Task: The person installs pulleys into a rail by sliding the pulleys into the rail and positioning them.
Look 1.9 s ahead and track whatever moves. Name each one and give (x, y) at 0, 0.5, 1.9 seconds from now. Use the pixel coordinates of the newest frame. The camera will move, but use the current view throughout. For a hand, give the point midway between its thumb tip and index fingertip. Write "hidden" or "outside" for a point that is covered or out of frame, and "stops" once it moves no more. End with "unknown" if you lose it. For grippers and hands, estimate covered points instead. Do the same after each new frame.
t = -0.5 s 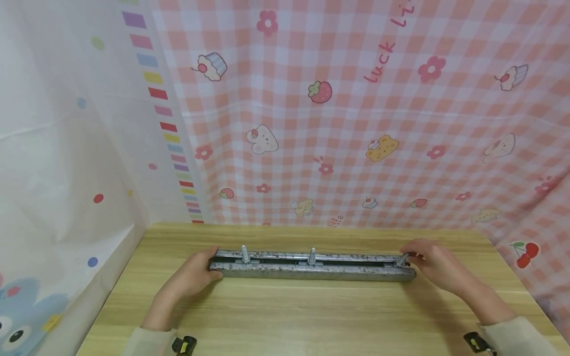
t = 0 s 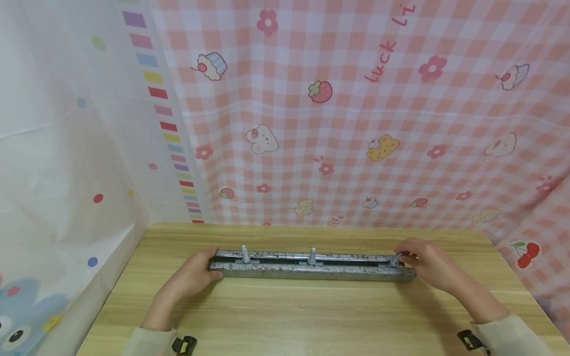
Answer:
silver metal pulley with bolt: (395, 260) (389, 260) (380, 259)
right hand: (390, 253) (384, 254) (376, 253)

